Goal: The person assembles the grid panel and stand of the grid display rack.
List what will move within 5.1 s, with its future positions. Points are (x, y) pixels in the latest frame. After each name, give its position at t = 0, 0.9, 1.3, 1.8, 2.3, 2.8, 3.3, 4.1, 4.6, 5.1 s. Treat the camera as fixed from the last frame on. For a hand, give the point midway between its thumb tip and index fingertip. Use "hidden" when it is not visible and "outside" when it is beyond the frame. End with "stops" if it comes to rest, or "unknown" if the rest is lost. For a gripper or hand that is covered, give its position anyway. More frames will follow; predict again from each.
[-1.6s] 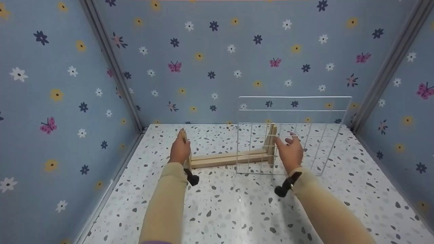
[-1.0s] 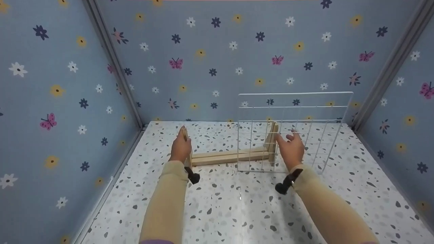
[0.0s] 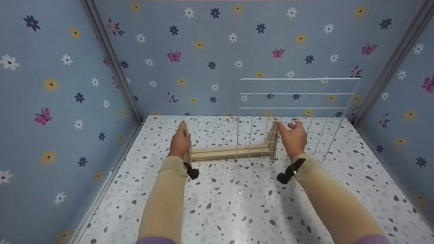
white wire grid panel: (290, 123) (293, 115) (294, 112) (296, 105) (297, 101) (298, 97) (299, 95) (300, 89) (301, 88) (298, 86)
wooden rack stand: (231, 152) (232, 153) (232, 153) (233, 153) (236, 155) (237, 156) (238, 156) (239, 157) (240, 157) (243, 159)
right hand: (281, 117) (284, 110) (285, 107) (287, 102) (288, 97) (289, 94) (290, 92) (289, 86) stops

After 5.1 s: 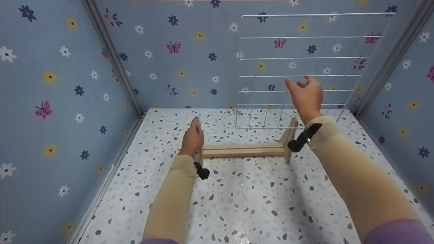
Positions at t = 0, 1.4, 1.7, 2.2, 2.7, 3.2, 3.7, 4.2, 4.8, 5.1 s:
white wire grid panel: (301, 76) (301, 72) (299, 71) (294, 68) (288, 67) (281, 66) (275, 64) (270, 64) (262, 68) (259, 69)
right hand: (291, 73) (291, 59) (289, 57) (285, 54) (279, 54) (273, 54) (269, 52) (264, 53) (256, 58) (253, 59)

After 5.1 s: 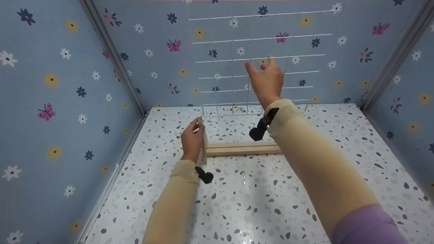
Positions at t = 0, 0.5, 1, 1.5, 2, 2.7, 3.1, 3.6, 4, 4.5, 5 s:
white wire grid panel: (259, 66) (256, 67) (254, 68) (252, 69) (250, 71) (252, 72) (251, 74) (251, 76) (252, 78) (251, 81) (251, 82)
right hand: (253, 56) (249, 59) (246, 61) (244, 63) (242, 65) (243, 66) (243, 68) (244, 71) (244, 73) (243, 76) (243, 78)

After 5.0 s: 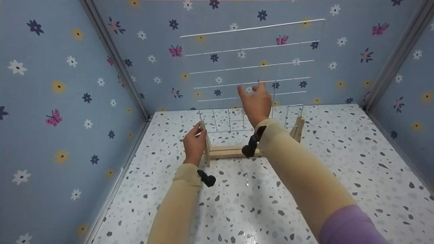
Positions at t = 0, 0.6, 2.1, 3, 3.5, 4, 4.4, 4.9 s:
right hand: (244, 80) (245, 82) (245, 87) (245, 90) (245, 91) (245, 91) (243, 94) (243, 94)

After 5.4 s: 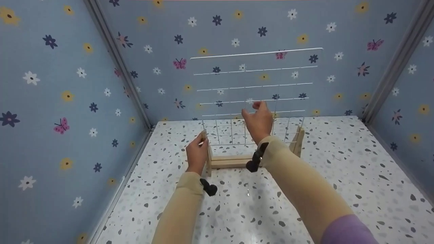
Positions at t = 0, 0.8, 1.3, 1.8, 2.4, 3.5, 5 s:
white wire grid panel: (254, 102) (254, 105) (255, 106) (254, 107) (253, 108) (254, 114) (253, 123)
right hand: (243, 104) (243, 107) (243, 108) (242, 109) (242, 111) (243, 115) (243, 125)

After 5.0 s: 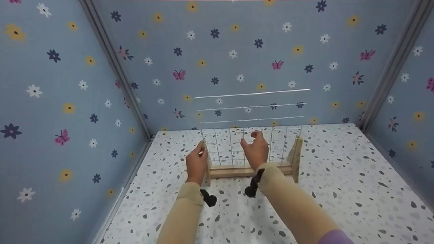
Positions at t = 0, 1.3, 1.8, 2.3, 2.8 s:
right hand: (241, 134) (247, 136) (279, 131) (295, 134) (299, 135)

